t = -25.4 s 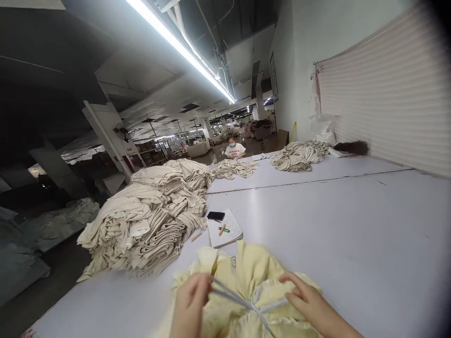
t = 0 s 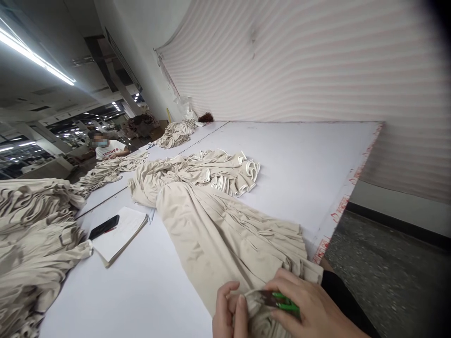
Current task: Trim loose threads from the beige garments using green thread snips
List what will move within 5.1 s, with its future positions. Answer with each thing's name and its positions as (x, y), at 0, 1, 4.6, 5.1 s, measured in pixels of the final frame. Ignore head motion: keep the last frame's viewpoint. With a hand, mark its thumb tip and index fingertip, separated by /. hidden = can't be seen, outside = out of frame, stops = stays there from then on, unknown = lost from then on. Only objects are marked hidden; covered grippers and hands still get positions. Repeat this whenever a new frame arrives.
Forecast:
green thread snips: (278, 300) (268, 300) (278, 286) (282, 283)
tied bundle of beige garments: (218, 230) (218, 229) (217, 221) (217, 221)
left hand: (240, 295)/(237, 286) (240, 287)/(235, 272) unknown
right hand: (278, 308)/(267, 304) (269, 302)/(259, 296) (276, 294)/(267, 288) (274, 290)/(268, 285)

